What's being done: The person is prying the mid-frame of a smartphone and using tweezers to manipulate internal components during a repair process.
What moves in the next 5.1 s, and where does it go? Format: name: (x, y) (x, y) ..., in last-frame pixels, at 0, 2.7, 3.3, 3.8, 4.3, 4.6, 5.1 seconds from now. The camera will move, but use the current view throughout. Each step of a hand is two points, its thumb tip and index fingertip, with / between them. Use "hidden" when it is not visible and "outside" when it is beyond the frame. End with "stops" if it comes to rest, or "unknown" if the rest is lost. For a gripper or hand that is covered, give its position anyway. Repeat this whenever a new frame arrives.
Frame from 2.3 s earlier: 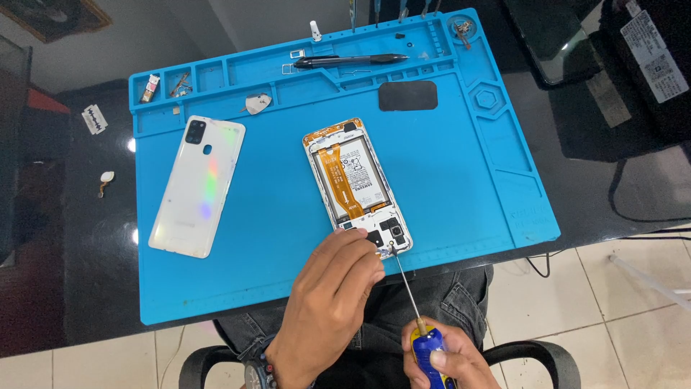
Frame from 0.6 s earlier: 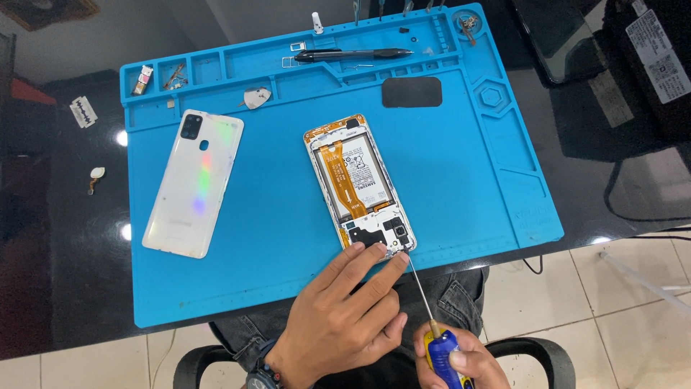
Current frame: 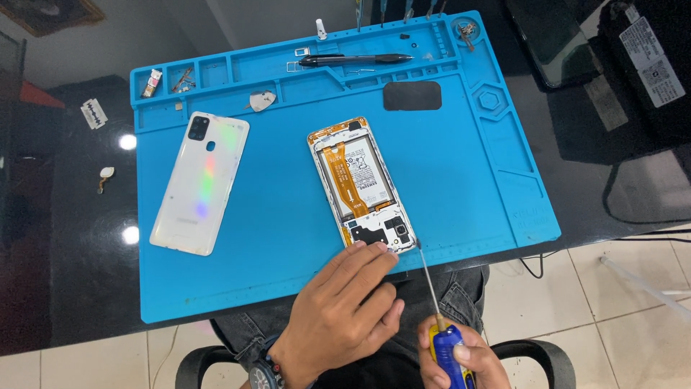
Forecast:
opened smartphone with exposed internals: (362, 188) outside stops
blue and yellow handled screwdriver: (442, 325) hidden hidden outside outside stops
left hand: (401, 300)/(388, 297) outside/(370, 356) outside/(364, 364) outside/(361, 365) outside/(367, 361) outside/(368, 358) outside/(364, 359)

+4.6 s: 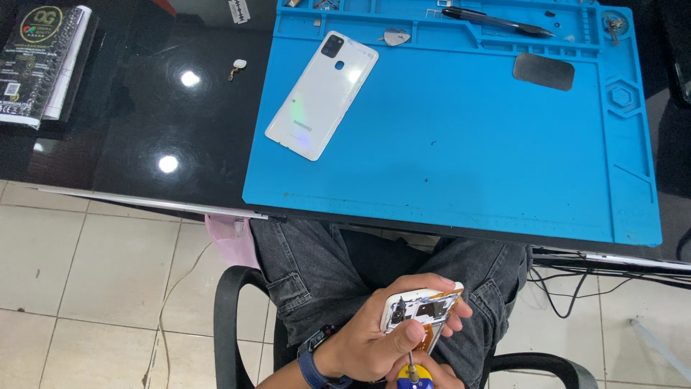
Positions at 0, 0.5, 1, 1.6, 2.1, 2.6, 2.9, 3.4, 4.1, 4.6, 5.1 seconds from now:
left hand: (417, 321)/(453, 286) (415, 327)/(450, 286) (406, 318)/(446, 280) (408, 315)/(448, 280) (409, 318)/(450, 282) (411, 319)/(449, 285) (409, 321)/(447, 282) (421, 337)/(451, 288) (427, 343)/(446, 286) (419, 349)/(429, 273) (428, 337)/(438, 279)
right hand: (382, 380)/(394, 373) (384, 387)/(394, 364) (379, 385)/(391, 374) (380, 387)/(392, 376) outside/(392, 377) outside/(392, 375) outside/(391, 379) outside/(389, 378) (384, 383)/(399, 348) outside/(397, 374) (381, 385)/(389, 370)

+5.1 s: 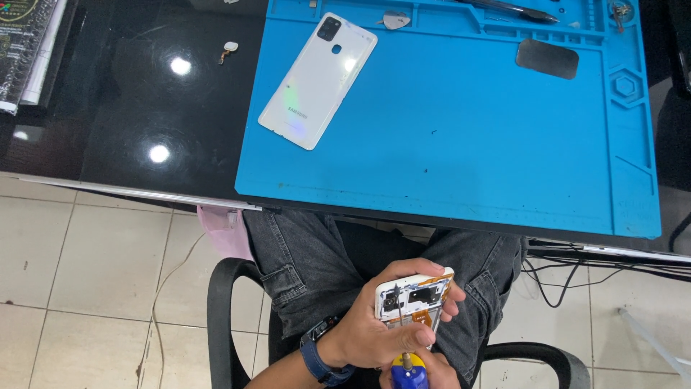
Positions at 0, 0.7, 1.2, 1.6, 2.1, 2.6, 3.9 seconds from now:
opened smartphone with exposed internals: (411, 311) (405, 307) (407, 308) (408, 307) (401, 305) (397, 304) (396, 299)
blue and yellow handled screwdriver: (407, 362) (416, 361) (408, 359) (410, 360) (417, 357) (412, 356) (428, 349)
left hand: (429, 332)/(438, 272) (425, 331)/(431, 265) (425, 324)/(433, 268) (428, 334)/(434, 266) (435, 341)/(421, 260) (424, 336)/(420, 261) (421, 307)/(417, 248)
right hand: (378, 377)/(386, 362) (382, 384)/(395, 359) (378, 380)/(386, 354) (379, 375)/(394, 343) (396, 359)/(409, 341) (392, 371)/(400, 337) (402, 367)/(404, 351)

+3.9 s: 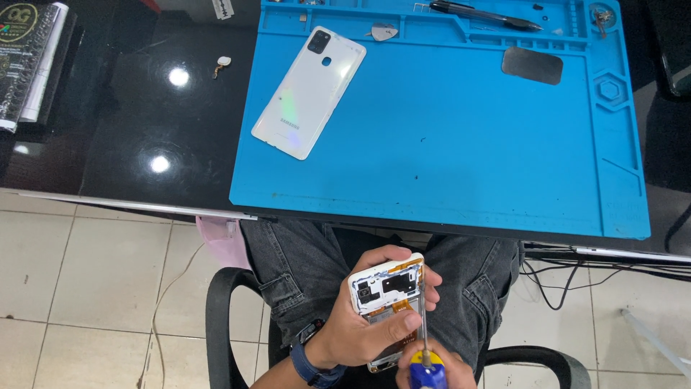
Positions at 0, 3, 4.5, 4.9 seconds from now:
opened smartphone with exposed internals: (390, 306) (402, 142) stops
blue and yellow handled screwdriver: (426, 356) (462, 290) (465, 271) (468, 279)
left hand: (414, 314)/(410, 254) (477, 143)/(510, 123) (467, 187)/(499, 119) (469, 189)/(497, 116)
right hand: (401, 374)/(403, 358) (484, 311)/(442, 295) (485, 290)/(446, 276) (489, 302)/(449, 287)

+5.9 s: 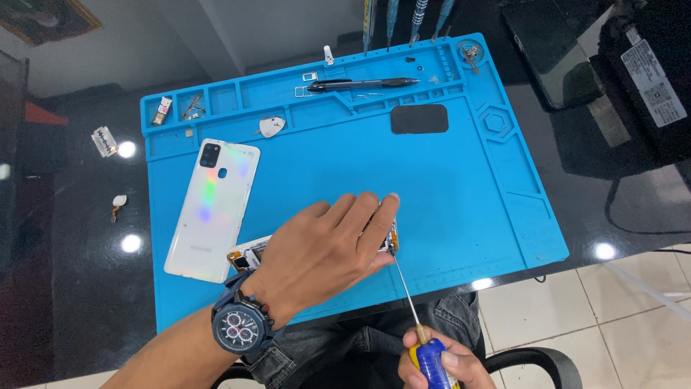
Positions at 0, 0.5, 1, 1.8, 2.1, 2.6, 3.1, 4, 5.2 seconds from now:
blue and yellow handled screwdriver: (421, 333) (407, 331) (408, 331) (420, 330) (417, 328) (422, 331) (409, 332) (409, 327) (407, 326)
right hand: (443, 352)/(408, 341) (415, 357)/(390, 338) (428, 347)/(394, 343) (440, 347)/(407, 339) (431, 352)/(401, 337) (442, 348)/(408, 342) (422, 360)/(392, 341) (418, 350)/(393, 334) (411, 350)/(390, 331)

